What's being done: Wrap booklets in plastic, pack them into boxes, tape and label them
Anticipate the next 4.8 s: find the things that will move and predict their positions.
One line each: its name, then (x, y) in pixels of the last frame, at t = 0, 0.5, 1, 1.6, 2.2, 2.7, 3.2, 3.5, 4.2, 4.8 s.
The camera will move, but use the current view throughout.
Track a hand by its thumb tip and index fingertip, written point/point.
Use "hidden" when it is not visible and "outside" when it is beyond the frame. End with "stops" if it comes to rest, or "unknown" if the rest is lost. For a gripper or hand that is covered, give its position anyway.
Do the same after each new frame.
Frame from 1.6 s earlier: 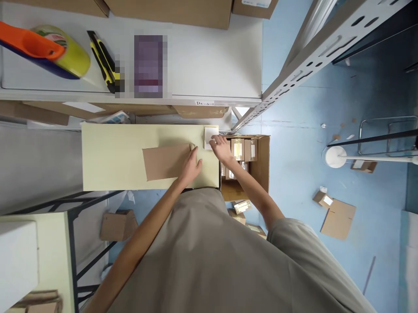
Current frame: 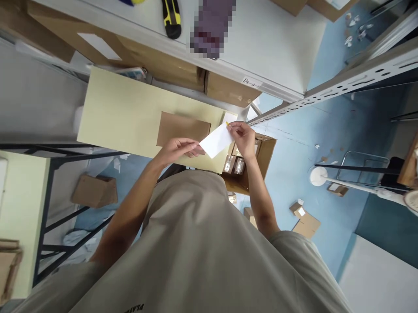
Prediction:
white adhesive label: (216, 141) (185, 139) (155, 134) (100, 128) (125, 130) (139, 125) (159, 127) (175, 140) (164, 160) (182, 135)
left hand: (198, 145)/(200, 145) (168, 145)/(173, 146) (140, 140)/(149, 143) (117, 140)/(124, 140) (40, 87)/(35, 91) (125, 113)/(126, 113) (159, 137)/(157, 140) (169, 151)/(168, 152) (167, 153)/(164, 148) (172, 133)/(170, 134)
right hand: (229, 127)/(229, 126) (200, 123)/(203, 123) (174, 117)/(180, 118) (112, 134)/(123, 141) (142, 141)/(145, 147) (153, 137)/(157, 143) (151, 152)/(155, 150) (188, 135)/(186, 135) (178, 171)/(174, 174) (195, 135)/(199, 142)

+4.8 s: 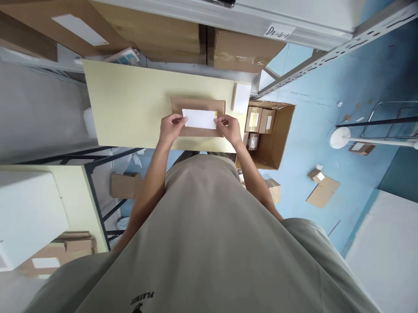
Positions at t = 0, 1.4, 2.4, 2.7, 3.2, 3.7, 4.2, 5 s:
left hand: (188, 119)/(184, 121) (187, 120)/(186, 123) (187, 120)/(186, 122) (187, 120)/(187, 122) (187, 120)/(186, 121) (186, 119)/(186, 121) (183, 121)/(182, 118) (175, 120)/(179, 123)
right hand: (213, 117)/(217, 124) (215, 119)/(216, 123) (212, 123)/(210, 112) (213, 135)/(208, 126) (201, 132)/(197, 125) (193, 130)/(188, 122) (192, 131)/(186, 119) (198, 137)/(190, 126)

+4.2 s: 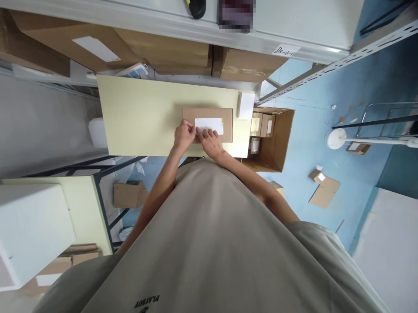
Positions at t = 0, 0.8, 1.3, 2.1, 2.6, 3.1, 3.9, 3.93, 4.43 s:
small brown cardboard box: (208, 124) (208, 124) (208, 123) (240, 143) (284, 158) (278, 156) (263, 154) (263, 154) hidden
left hand: (194, 129)/(193, 127) (187, 128)/(191, 131) (189, 143)/(187, 140) (223, 140)/(216, 134) (275, 153)/(277, 148) (274, 156)/(277, 150) (236, 159)/(236, 161) (228, 159)/(228, 163) (6, 272)/(57, 261)
right hand: (203, 138)/(197, 127) (209, 144)/(201, 133) (231, 142)/(229, 133) (257, 151)/(253, 153) (287, 172)/(281, 173) (277, 166)/(273, 166) (255, 152)/(252, 150) (250, 151)/(248, 148) (54, 215)/(71, 199)

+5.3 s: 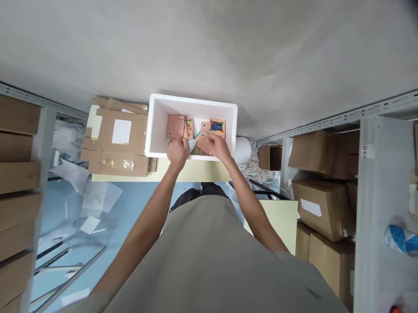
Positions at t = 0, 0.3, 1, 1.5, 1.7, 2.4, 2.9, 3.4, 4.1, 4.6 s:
colorful booklet with pink back: (205, 143) (198, 143) (191, 125) (259, 242) (282, 283) outside outside outside outside outside
right hand: (207, 141)/(204, 139) (189, 143)/(192, 138) (201, 130)/(201, 132) (265, 220)/(264, 214) (278, 250)/(277, 238) outside outside outside outside outside

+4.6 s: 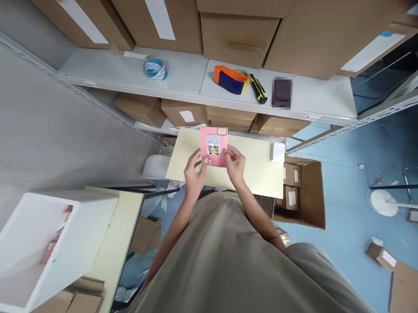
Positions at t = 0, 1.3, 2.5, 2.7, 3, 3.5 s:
colorful booklet with pink back: (214, 147) (213, 148) (213, 153) (212, 151) (202, 158) (187, 143)
left hand: (209, 160)/(206, 152) (204, 150)/(201, 142) (204, 149)/(203, 157) (201, 148)/(200, 160) (194, 162)/(193, 156) (182, 153)/(183, 149)
right hand: (224, 149)/(220, 145) (224, 150)/(220, 147) (224, 153)/(226, 160) (222, 152)/(223, 161) (210, 157)/(209, 157) (191, 146)/(195, 145)

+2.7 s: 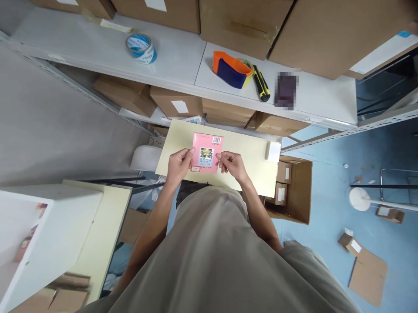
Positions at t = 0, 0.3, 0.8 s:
colorful booklet with pink back: (206, 153) (195, 157) (180, 138)
left hand: (195, 149)/(193, 161) (187, 161)/(186, 154) (174, 148)/(175, 144)
right hand: (218, 155)/(218, 163) (204, 158)/(203, 156) (184, 141)/(188, 140)

